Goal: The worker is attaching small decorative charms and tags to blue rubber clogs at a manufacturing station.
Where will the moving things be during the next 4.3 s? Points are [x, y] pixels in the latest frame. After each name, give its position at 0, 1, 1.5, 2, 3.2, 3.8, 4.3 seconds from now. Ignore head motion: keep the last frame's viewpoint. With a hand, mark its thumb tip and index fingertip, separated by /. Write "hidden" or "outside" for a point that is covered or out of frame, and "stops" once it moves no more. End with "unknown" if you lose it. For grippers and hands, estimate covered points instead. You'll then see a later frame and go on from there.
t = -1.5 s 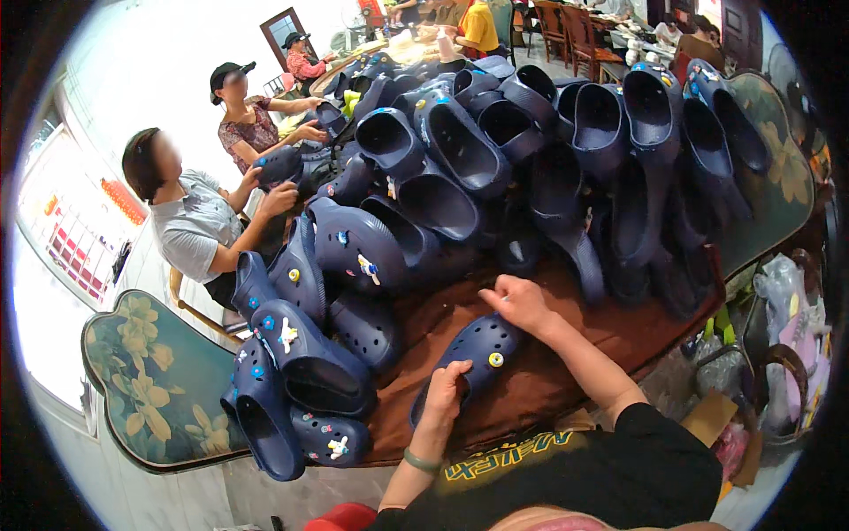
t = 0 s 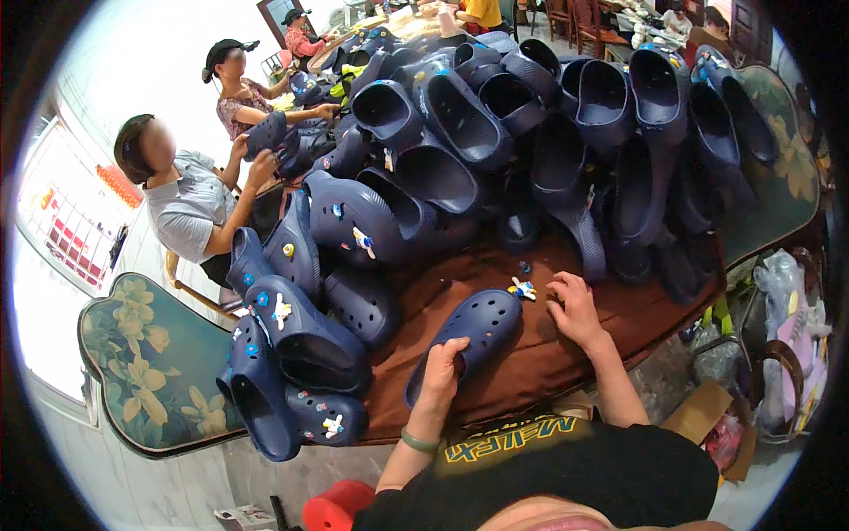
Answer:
navy rubber clog: [464, 342] [457, 351] [453, 354] [450, 352] [449, 350] [457, 360] [457, 362]
white cartoon charm: [523, 288] [522, 295] [478, 344] [476, 337] [481, 343] [488, 353] [489, 355]
left hand: [461, 338]/[472, 344] [447, 334]/[461, 323] [428, 333]/[454, 324] [474, 346]/[473, 335] [484, 353]/[480, 334] [487, 366]/[485, 347] [487, 366]/[485, 348]
right hand: [553, 303]/[551, 287] [533, 302]/[528, 288] [494, 349]/[487, 340] [504, 357]/[489, 341] [488, 339]/[484, 331] [535, 304]/[531, 282] [565, 298]/[564, 289]

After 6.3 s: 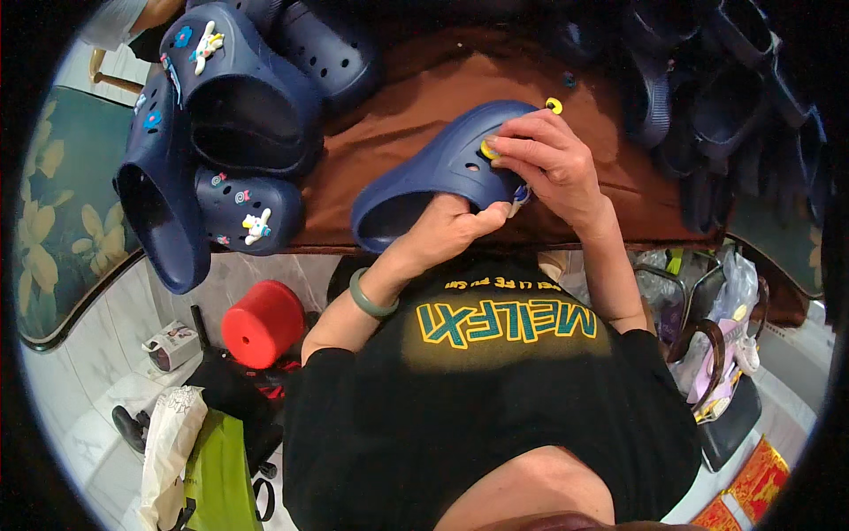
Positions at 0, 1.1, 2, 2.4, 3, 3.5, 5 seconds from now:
navy rubber clog: [448, 170] [439, 174] [438, 164] [434, 165] [441, 166] [467, 159] [452, 158]
white cartoon charm: [517, 199] [522, 194] [514, 176] [517, 179] [516, 180] [509, 174] [512, 173]
round yellow charm: [490, 149] [473, 153] [477, 120] [464, 126] [466, 128] [475, 119] [471, 120]
round yellow charm: [553, 105] [553, 105] [553, 105] [553, 105] [553, 105] [551, 102] [503, 124]
left hand: [504, 209]/[508, 173] [502, 204]/[506, 159] [496, 174]/[505, 152] [497, 179]/[507, 164] [492, 177]/[502, 162] [482, 172]/[494, 161] [489, 171]/[500, 160]
right hand: [505, 161]/[500, 142] [489, 150]/[488, 137] [494, 122]/[486, 112] [490, 127]/[478, 122] [476, 132]/[478, 123] [552, 108]/[551, 94] [506, 131]/[503, 122]

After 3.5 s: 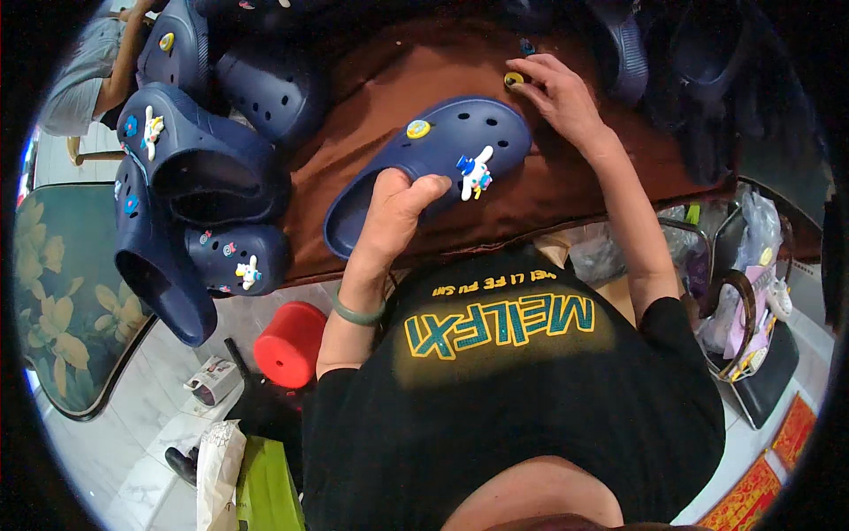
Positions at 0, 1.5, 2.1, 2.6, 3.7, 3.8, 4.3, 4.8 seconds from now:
round yellow charm: [513, 80] [461, 119] [456, 121] [456, 118] [456, 113] [456, 116] [447, 103] [444, 106]
small teal and pink charm: [527, 46] [527, 46] [527, 46] [527, 46] [527, 46] [527, 46] [515, 70] [500, 100]
left hand: [444, 179]/[458, 161] [457, 172]/[469, 157] [444, 177]/[457, 153] [439, 171]/[451, 153] [437, 177]/[449, 160] [436, 179]/[447, 162] [433, 165]/[443, 146] [439, 168]/[455, 145]
right hand: [519, 84]/[514, 70] [468, 125]/[464, 115] [463, 130]/[459, 120] [460, 125]/[442, 116] [542, 74]/[539, 70] [547, 72]/[544, 66] [520, 71]/[524, 59] [506, 106]/[502, 89]

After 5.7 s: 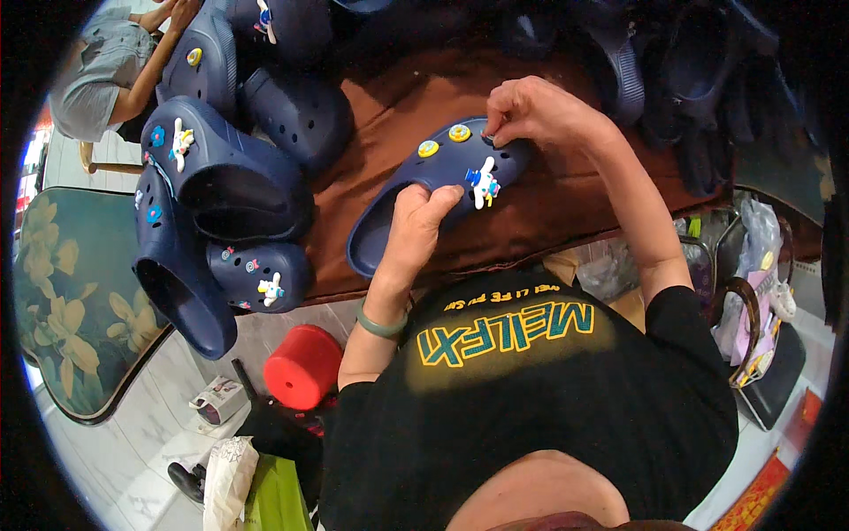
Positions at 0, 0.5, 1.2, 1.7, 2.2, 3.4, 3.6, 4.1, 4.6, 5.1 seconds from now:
navy rubber clog: [436, 185] [435, 185] [436, 186] [424, 186] [425, 195] [242, 179] [136, 202] [148, 190] [138, 195] [138, 195]
white cartoon charm: [483, 182] [482, 183] [483, 183] [479, 182] [483, 185] [231, 165] [104, 161] [113, 150] [104, 156] [104, 156]
round yellow charm: [427, 149] [427, 149] [428, 148] [422, 148] [428, 149] [185, 180] hidden hidden hidden hidden
round yellow charm: [459, 133] [458, 132] [460, 133] [452, 131] [459, 136] [189, 126] hidden hidden hidden hidden
small teal and pink charm: [488, 138] [492, 134] [490, 133] [483, 131] [480, 143] [196, 85] hidden hidden hidden hidden
left hand: [455, 189]/[468, 176] [453, 185]/[467, 169] [456, 188]/[469, 175] [459, 186]/[467, 161] [464, 184]/[473, 161] [248, 206]/[234, 168] [120, 191]/[120, 178] [157, 162]/[148, 187] unknown
right hand: [499, 141]/[493, 128] [509, 147]/[505, 135] [488, 145]/[486, 130] [505, 127]/[496, 109] [490, 135]/[505, 132] [504, 124]/[497, 122] [502, 133]/[498, 128] [496, 139]/[493, 129] [615, 124]/[624, 58] unknown

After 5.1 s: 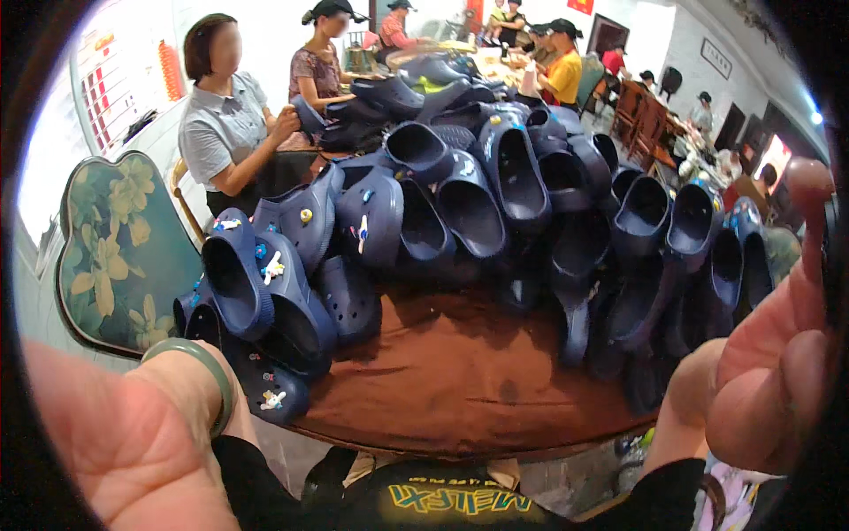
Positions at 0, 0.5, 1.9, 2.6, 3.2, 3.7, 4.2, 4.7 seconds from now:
white cartoon charm: hidden hidden [450, 340] [464, 315] [500, 331] stops
small pink and blue charm: hidden hidden [459, 385] [458, 392] [432, 384] [431, 384] [431, 385] [427, 394]
left hand: [116, 450]/[59, 399] [142, 456]/[44, 354] [383, 368]/[377, 365] [450, 388]/[458, 369] [416, 355]/[429, 352] [409, 350]/[428, 350] [411, 351]/[430, 353] [405, 357]/[422, 361]
right hand: [759, 416]/[817, 281] [631, 150]/[640, 131] [466, 364]/[454, 324] [471, 316]/[465, 314] [464, 361]/[450, 331] [453, 344]/[451, 335] [469, 356]/[468, 336] [463, 351]/[465, 349]

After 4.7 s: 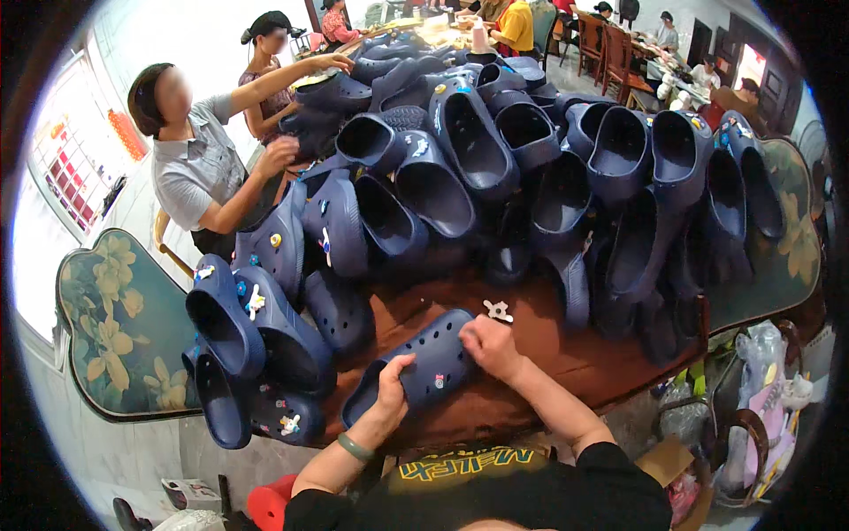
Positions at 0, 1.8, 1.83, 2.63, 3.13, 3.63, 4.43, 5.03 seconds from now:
white cartoon charm: [497, 311] [497, 311] [497, 311] [497, 311] [494, 304] [453, 322] [417, 329] [419, 329]
small pink and blue charm: [439, 381] [444, 383] [443, 382] [478, 359] [497, 345] stops
left hand: [406, 352]/[424, 351] [426, 371]/[430, 376] [426, 370]/[429, 378] [427, 364]/[433, 353] [411, 345]/[428, 339] [419, 358]/[433, 331] stops
right hand: [462, 333]/[464, 330] [444, 383]/[451, 378] [444, 382]/[451, 377] [493, 340]/[500, 334] [497, 308]/[500, 298] [464, 318]/[456, 304] [444, 346]/[431, 327] [538, 323]/[537, 318]

